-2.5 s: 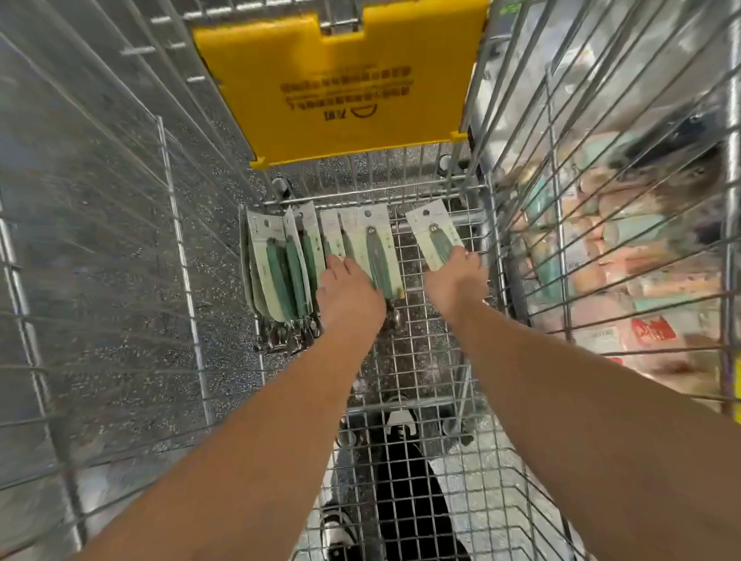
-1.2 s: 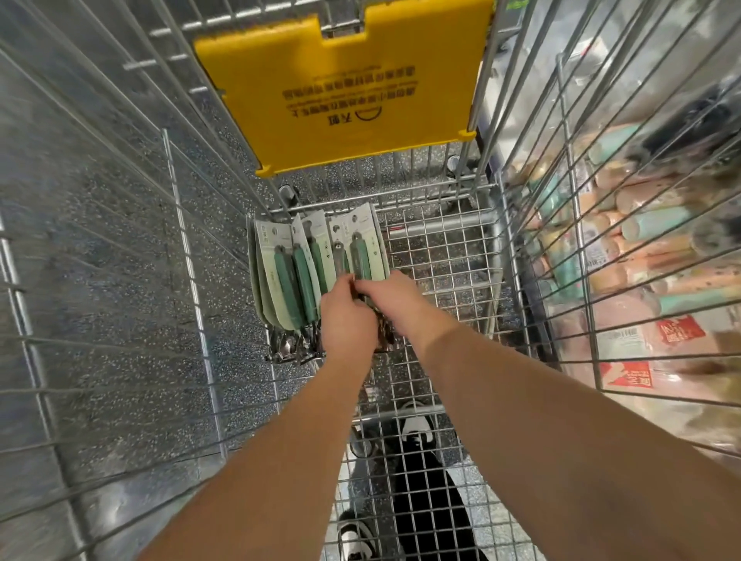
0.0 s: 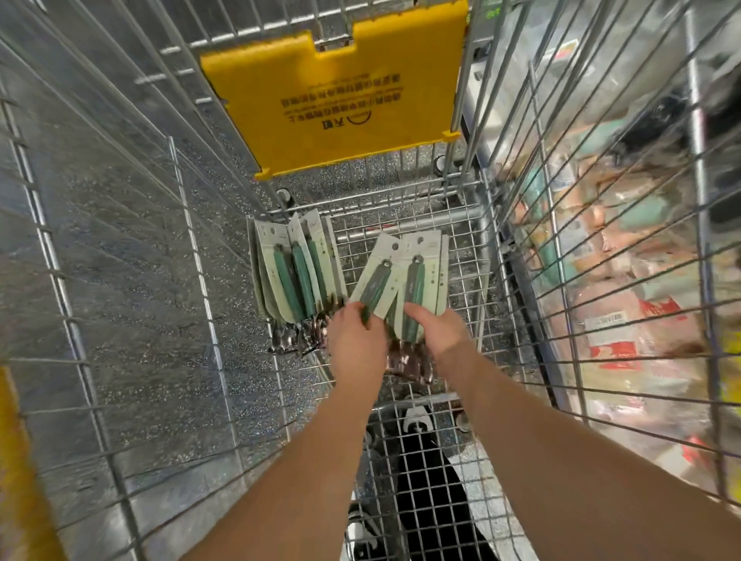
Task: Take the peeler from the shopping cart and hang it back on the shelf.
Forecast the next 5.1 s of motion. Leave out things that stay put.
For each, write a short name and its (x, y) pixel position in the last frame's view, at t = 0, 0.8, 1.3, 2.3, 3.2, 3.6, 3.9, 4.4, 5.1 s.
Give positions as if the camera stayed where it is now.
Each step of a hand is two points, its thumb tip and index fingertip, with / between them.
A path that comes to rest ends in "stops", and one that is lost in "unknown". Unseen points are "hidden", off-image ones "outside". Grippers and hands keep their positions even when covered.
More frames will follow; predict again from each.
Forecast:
green peeler on card: (415, 298) outside hidden hidden hidden hidden hidden hidden hidden
green peeler on card: (399, 303) outside hidden hidden hidden hidden hidden hidden hidden
green peeler on card: (375, 289) (366, 324) (366, 324) hidden hidden hidden hidden hidden hidden
left hand: (374, 315)/(368, 306) outside unknown
right hand: (406, 305)/(415, 304) outside unknown

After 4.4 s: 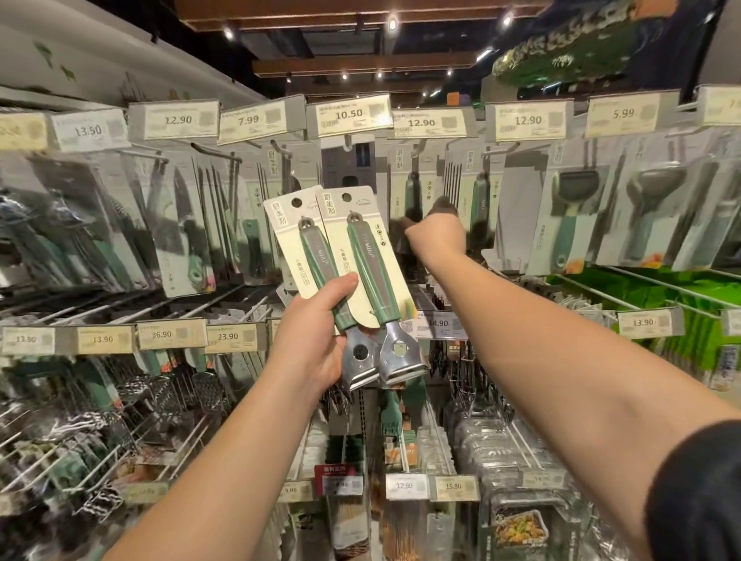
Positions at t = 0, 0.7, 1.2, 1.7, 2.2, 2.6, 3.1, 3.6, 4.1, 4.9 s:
green peeler on card: (413, 208) (410, 205) (448, 192) (448, 192) (448, 192) (448, 192) (448, 192) (448, 192) (448, 192) hidden
green peeler on card: (323, 278) (314, 274) (356, 286) (462, 308) (505, 251) (513, 224) (490, 213) (484, 208) stops
green peeler on card: (374, 278) (364, 275) (404, 288) (420, 303) (434, 290) (434, 285) (420, 282) (403, 286) (421, 281) (432, 228)
left hand: (361, 281)/(362, 280) (352, 278)/(351, 277) (401, 282)/(383, 279) (448, 318)/(443, 307) (461, 301)/(454, 292) (459, 290)/(457, 283) (445, 286)/(443, 279) (430, 289)/(431, 282) (448, 287)/(442, 280) (429, 227)/(400, 215)
right hand: (403, 219)/(437, 208) (400, 218)/(440, 205) (437, 257)/(441, 255) (448, 333)/(465, 309) (493, 275)/(510, 252) (500, 237)/(533, 212) (482, 233)/(503, 226) (477, 233)/(496, 228) (466, 292)/(462, 296) (439, 242)/(436, 249)

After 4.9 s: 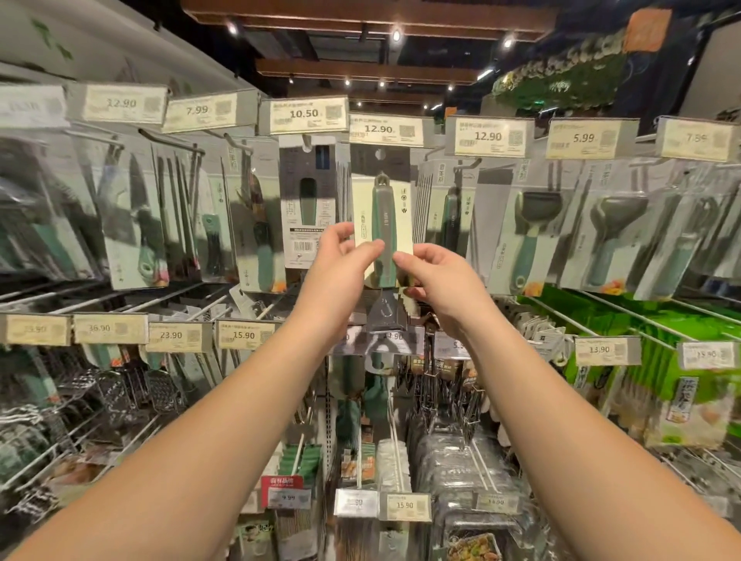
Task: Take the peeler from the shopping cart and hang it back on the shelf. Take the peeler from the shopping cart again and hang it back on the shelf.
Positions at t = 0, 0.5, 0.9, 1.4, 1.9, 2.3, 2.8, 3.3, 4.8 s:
green peeler on card: (384, 237) (382, 229) (379, 227) (377, 211) stops
left hand: (380, 236)/(356, 222) (386, 223)/(359, 205) (378, 234)/(360, 213) (357, 240)/(367, 232) (368, 223)/(372, 234) (334, 306)/(338, 299) outside outside outside
right hand: (393, 253)/(390, 259) (389, 243)/(388, 251) (384, 246)/(386, 254) (392, 245)/(396, 236) (390, 244)/(400, 237) (391, 290)/(400, 271) outside/(83, 552) outside outside

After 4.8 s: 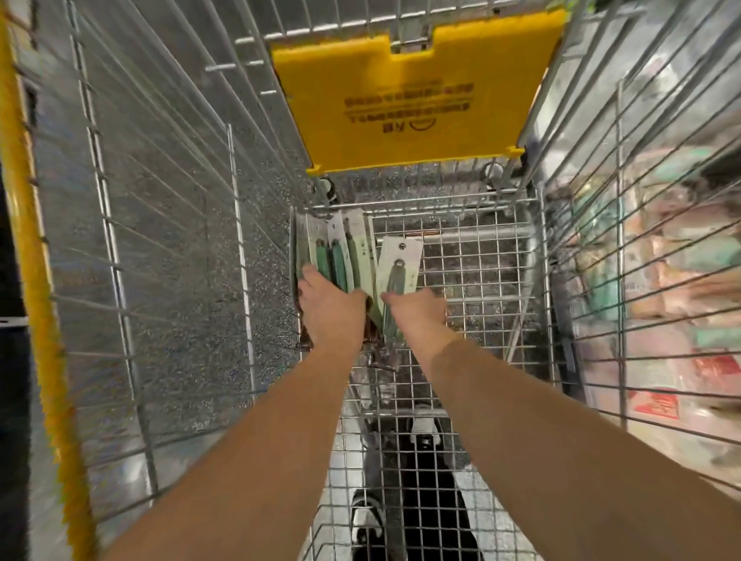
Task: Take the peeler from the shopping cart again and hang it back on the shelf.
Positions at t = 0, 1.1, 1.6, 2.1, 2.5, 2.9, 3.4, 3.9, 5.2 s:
green peeler on card: (395, 291) (419, 313) (449, 382) outside hidden hidden hidden hidden hidden
green peeler on card: hidden (374, 296) (400, 364) outside hidden hidden hidden hidden hidden
green peeler on card: (338, 272) (351, 301) (370, 358) outside hidden hidden hidden hidden hidden
green peeler on card: hidden hidden (471, 312) (468, 343) (466, 368) (466, 368) hidden hidden hidden
left hand: (358, 292)/(304, 266) (374, 321)/(347, 311) (379, 380)/(362, 362) outside unknown
right hand: (382, 287)/(413, 300) (409, 324)/(416, 318) (436, 374)/(458, 361) outside unknown

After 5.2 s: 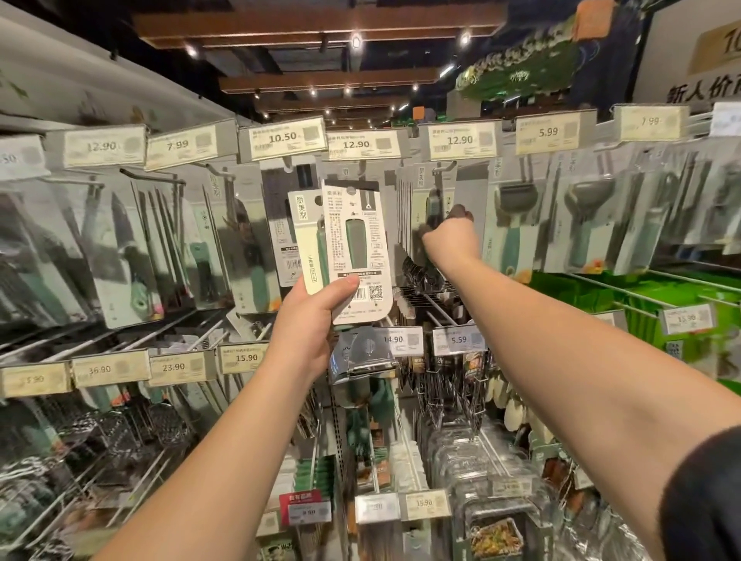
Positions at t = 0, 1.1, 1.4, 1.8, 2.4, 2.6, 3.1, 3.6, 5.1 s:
green peeler on card: (358, 268) (344, 289) (352, 288) (369, 279) (372, 235) (373, 233) (369, 224) (366, 219) (365, 229)
green peeler on card: (322, 272) (323, 299) (322, 294) (305, 288) (302, 282) (302, 280) (301, 279) (288, 281) (452, 243)
left hand: (356, 283)/(346, 261) (353, 314)/(332, 289) (352, 309)/(331, 277) (326, 296)/(316, 277) (321, 287)/(314, 268) (321, 287)/(313, 267) (321, 283)/(313, 263) (306, 286)/(299, 267) (447, 264)/(430, 244)
right hand: (424, 226)/(450, 214) (319, 278)/(337, 268) (322, 277)/(322, 274) (349, 271)/(364, 255) (356, 209)/(400, 195) (356, 217)/(393, 211) (360, 223)/(387, 219) (356, 217)/(386, 219) (436, 230)/(457, 235)

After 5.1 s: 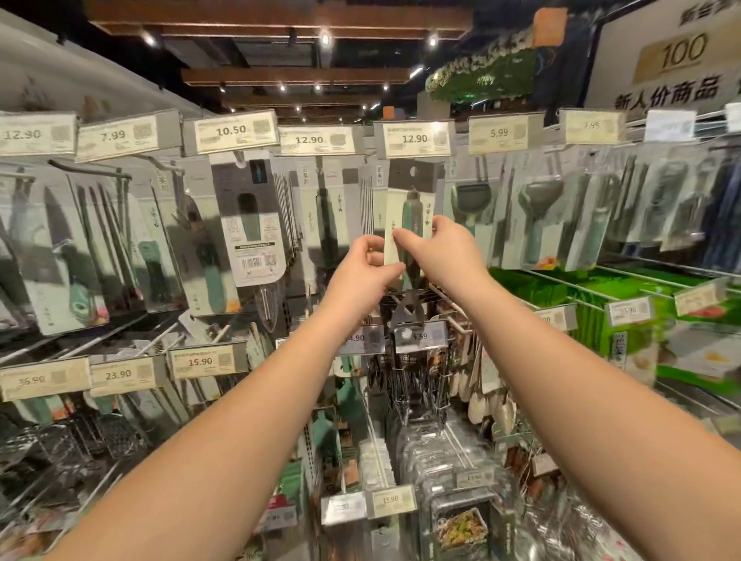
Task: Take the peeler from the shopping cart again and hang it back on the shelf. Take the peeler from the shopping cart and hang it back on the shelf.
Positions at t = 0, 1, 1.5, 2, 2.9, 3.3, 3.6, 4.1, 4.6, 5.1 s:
green peeler on card: (411, 241) (394, 216) (396, 225) hidden hidden hidden hidden hidden hidden hidden
left hand: (405, 262)/(389, 242) (387, 260)/(376, 238) (371, 277)/(367, 252) outside/(122, 544) outside outside outside unknown
right hand: (395, 228)/(417, 233) (384, 216)/(411, 217) (402, 247)/(415, 234) (224, 501)/(222, 485) outside outside outside outside outside outside

